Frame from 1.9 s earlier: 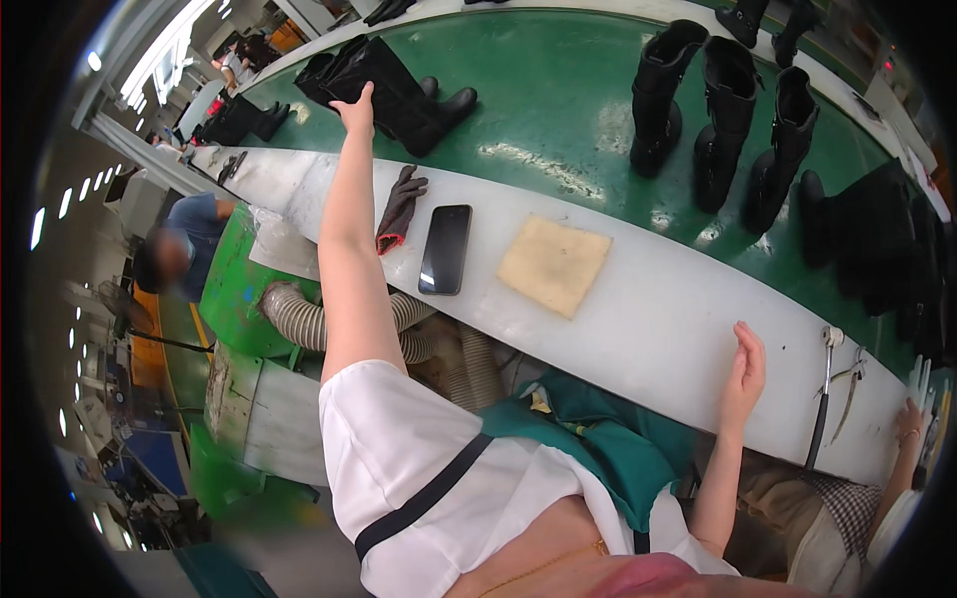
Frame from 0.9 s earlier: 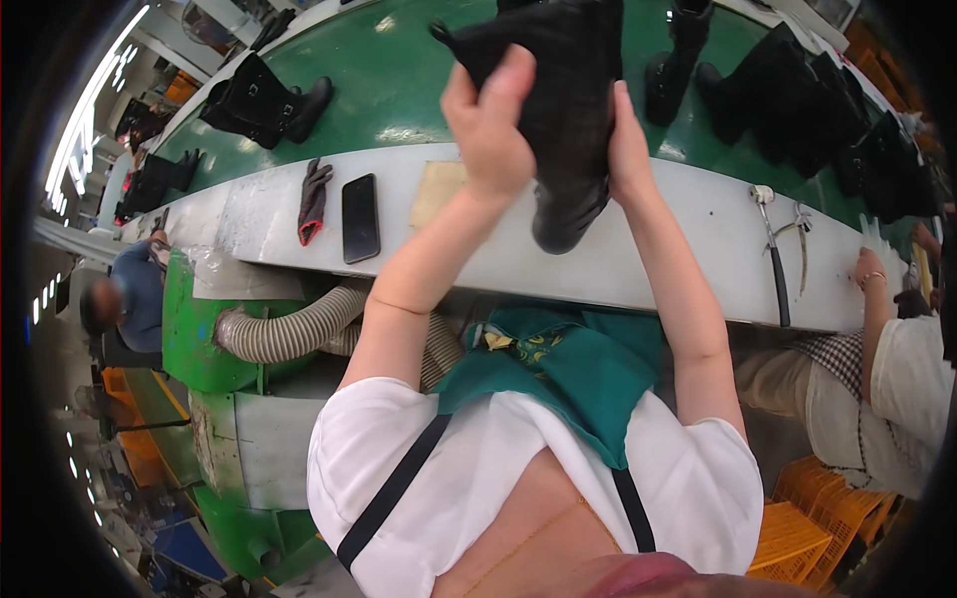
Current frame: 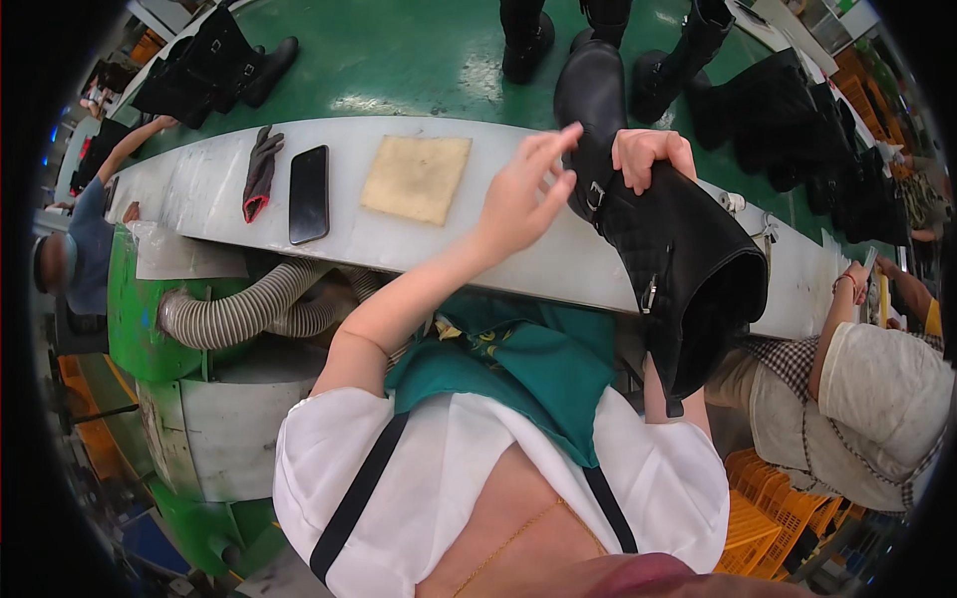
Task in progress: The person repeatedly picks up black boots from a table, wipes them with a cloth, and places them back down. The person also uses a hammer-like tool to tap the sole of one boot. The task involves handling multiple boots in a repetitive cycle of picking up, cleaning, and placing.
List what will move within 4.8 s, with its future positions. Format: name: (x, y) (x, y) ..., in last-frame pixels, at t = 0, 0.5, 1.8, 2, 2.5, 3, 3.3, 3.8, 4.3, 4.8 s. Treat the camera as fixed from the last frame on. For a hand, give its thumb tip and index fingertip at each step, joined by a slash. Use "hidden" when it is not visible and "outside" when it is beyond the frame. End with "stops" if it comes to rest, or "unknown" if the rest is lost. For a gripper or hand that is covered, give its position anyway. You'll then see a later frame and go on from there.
black buckled tall boot: (650, 217) (642, 228) (601, 163) (535, 140) (512, 131) outside (517, 54) stops
black buckled tall boot: (239, 63) (239, 63) (239, 63) (239, 63) (239, 63) (239, 63) (239, 63) (262, 48) (277, 66) (608, 143)
left hand: (563, 188)/(575, 134) (551, 162)/(546, 112) (543, 186)/(572, 194) (507, 230)/(503, 167) (421, 123)/(450, 126) (456, 25)/(439, 22) (475, 47)/(454, 13) (232, 41)/(210, 55) (210, 11)/(224, 17) (580, 8)/(590, 22)
right hand: (673, 137)/(647, 189) (674, 160)/(641, 204) (641, 98)/(588, 100) (596, 121)/(572, 116) (630, 197)/(624, 163) (641, 216)/(627, 193) (648, 228)/(636, 205) (657, 234)/(647, 214) (672, 235)/(662, 215) (619, 105)/(584, 92)

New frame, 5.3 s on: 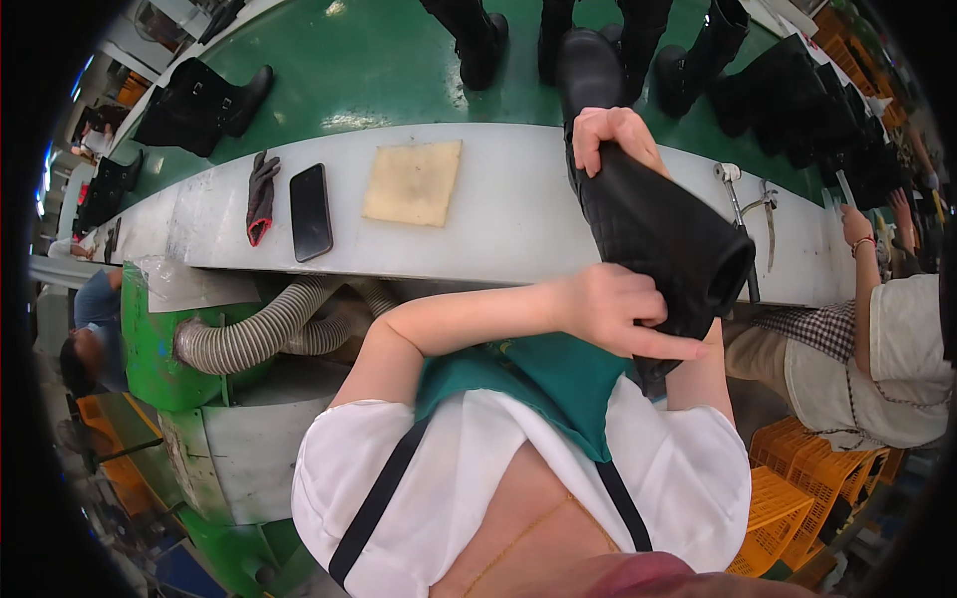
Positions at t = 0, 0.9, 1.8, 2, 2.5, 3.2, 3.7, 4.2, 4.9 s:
black buckled tall boot: (646, 217) (684, 185) (667, 228) (663, 229) (650, 232) (658, 228) (664, 220) (676, 217) (608, 125)
left hand: (662, 324)/(694, 355) (631, 284)/(661, 263) (602, 248)/(590, 175) (599, 248)/(588, 176) (597, 254)/(587, 180) (576, 116)/(573, 84) (606, 94)/(594, 77) (603, 114)/(604, 87) (560, 202)/(565, 157)
right hand: (620, 114)/(597, 164) (699, 101)/(683, 152) (682, 154)/(662, 200) (681, 161)/(661, 207) (673, 177)/(656, 217) (680, 170)/(660, 211) (680, 166)/(663, 202) (705, 153)/(677, 193) (656, 138)/(629, 133)

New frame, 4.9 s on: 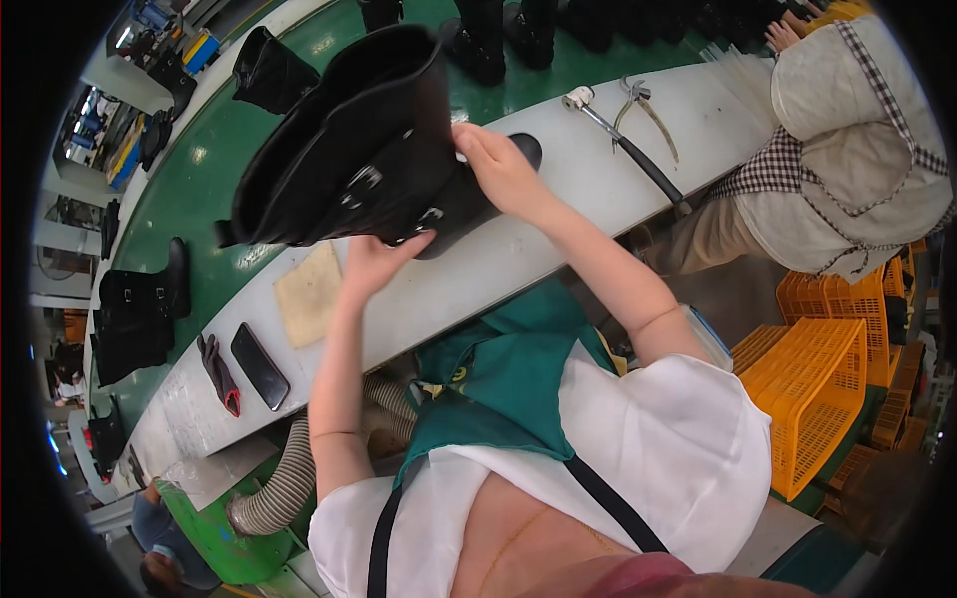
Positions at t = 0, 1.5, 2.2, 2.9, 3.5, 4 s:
black buckled tall boot: (392, 164) (353, 234) (351, 230) (343, 214) (340, 227) (223, 169)
black-handled hammer: (624, 145) (560, 188) (563, 203) (556, 168) (582, 147) (582, 155)
left hand: (429, 239)/(410, 197) (392, 281)/(380, 252) (391, 281)/(380, 252) (387, 277)/(376, 245) (348, 258)/(344, 230) (220, 187)/(231, 184)
right hand: (466, 127)/(442, 138) (591, 204)/(557, 181) (593, 201)/(558, 179) (580, 168)/(547, 141) (603, 160)/(582, 135) (591, 192)/(574, 168)

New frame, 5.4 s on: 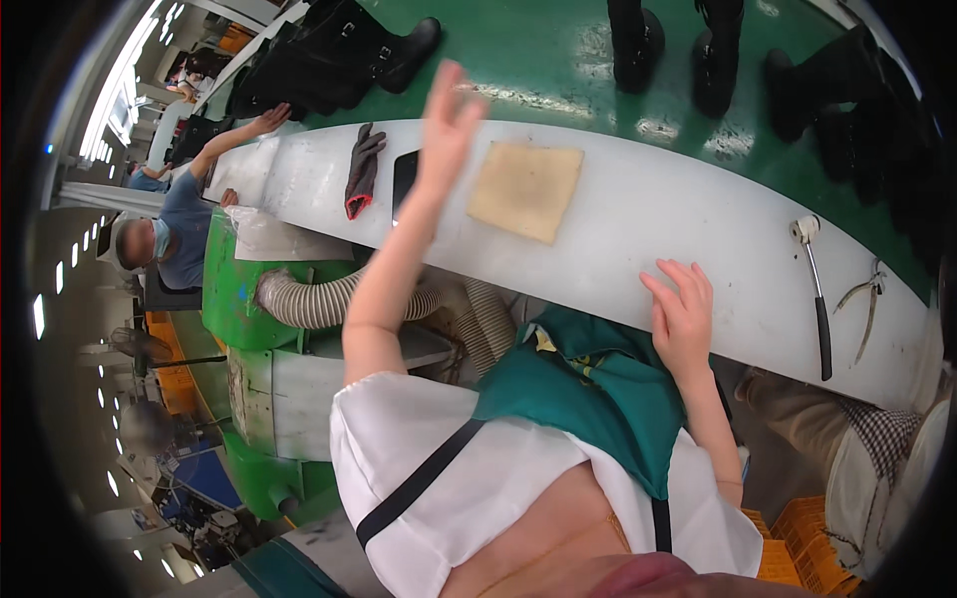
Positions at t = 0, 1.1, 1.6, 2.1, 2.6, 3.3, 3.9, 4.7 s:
black buckled tall boot: (363, 49) (481, 95) (773, 274) (751, 332) (711, 335) (697, 331) (689, 325) (685, 327)
left hand: (480, 108)/(460, 77) outside (765, 416)/(762, 407) (694, 238)/(712, 215) (720, 133)/(704, 96) (708, 126)/(688, 87) (708, 129)/(688, 84) (703, 121)/(698, 80)
right hand: (660, 298)/(646, 275) (674, 215)/(671, 165) (822, 148)/(777, 215) (808, 260)/(762, 302) (721, 323)/(718, 332) (710, 314)/(703, 328) (704, 318)/(702, 327) (694, 318)/(690, 331)

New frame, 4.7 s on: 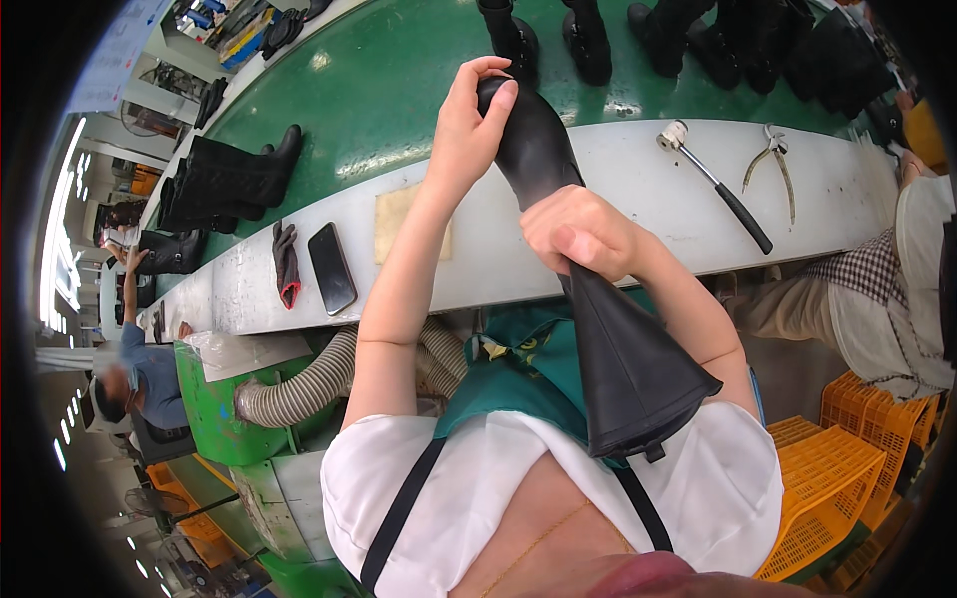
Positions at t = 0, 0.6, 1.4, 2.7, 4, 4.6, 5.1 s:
black buckled tall boot: (591, 269) (588, 272) (593, 275) (557, 133) (449, 17) (483, 75) (483, 75)
black buckled tall boot: (242, 175) (242, 175) (242, 175) (242, 175) (242, 175) (242, 175) (261, 132)
left hand: (518, 92)/(502, 63) (503, 104)/(508, 65) (490, 66)/(508, 51) (534, 154)/(587, 163) (429, 25)/(438, 37) (312, 110)/(291, 103) (259, 118)/(246, 125)
right hand: (556, 241)/(572, 260) (552, 245)/(572, 265) (566, 245)/(583, 260) (594, 80)/(549, 99) (641, 188)/(629, 159) (686, 199)/(671, 181) (682, 206)/(667, 193)

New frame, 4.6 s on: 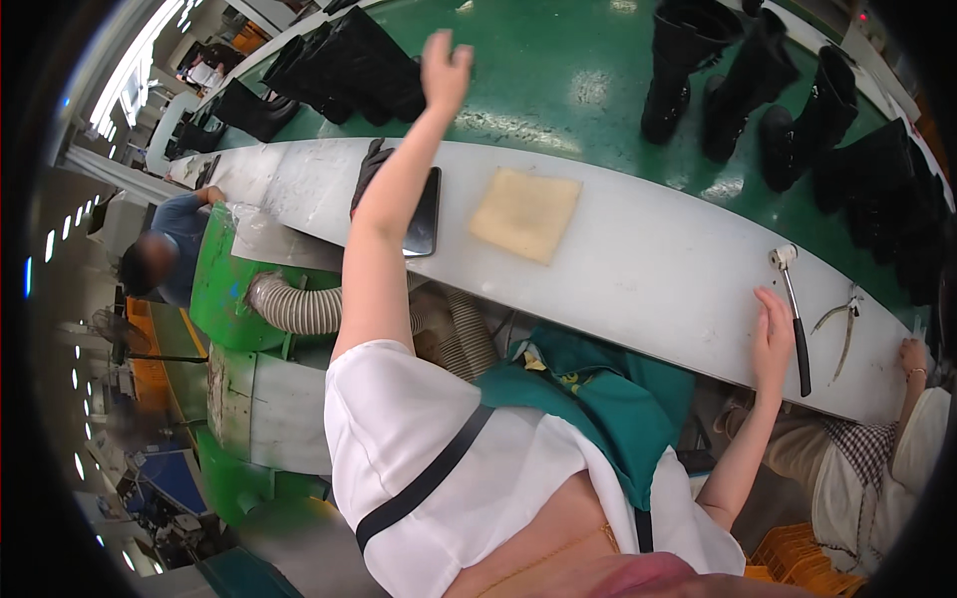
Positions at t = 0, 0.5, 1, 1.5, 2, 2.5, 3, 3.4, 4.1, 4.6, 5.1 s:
black buckled tall boot: (377, 67) (423, 47) (627, 188) (768, 319) (715, 348) (700, 350) (782, 323) (674, 184) (584, 188) (600, 46) (617, 65)
left hand: (467, 49)/(449, 32) (408, 30)/(390, 30) (477, 40)/(483, 19) (748, 437)/(766, 433) (680, 218)/(673, 143) (684, 225)/(689, 151) (673, 262)/(699, 280) (632, 207)/(686, 234) (611, 261)/(608, 219) (596, 33)/(599, 43) (465, 33)/(430, 13)
right hand: (765, 314)/(761, 292) (760, 319)/(753, 302) (751, 251)/(742, 219) (815, 251)/(777, 305) (764, 369)/(742, 378) (737, 380)/(718, 389) (826, 232)/(799, 273) (791, 208)/(756, 164) (643, 266)/(670, 208) (697, 282)/(717, 233) (746, 303)/(759, 265)

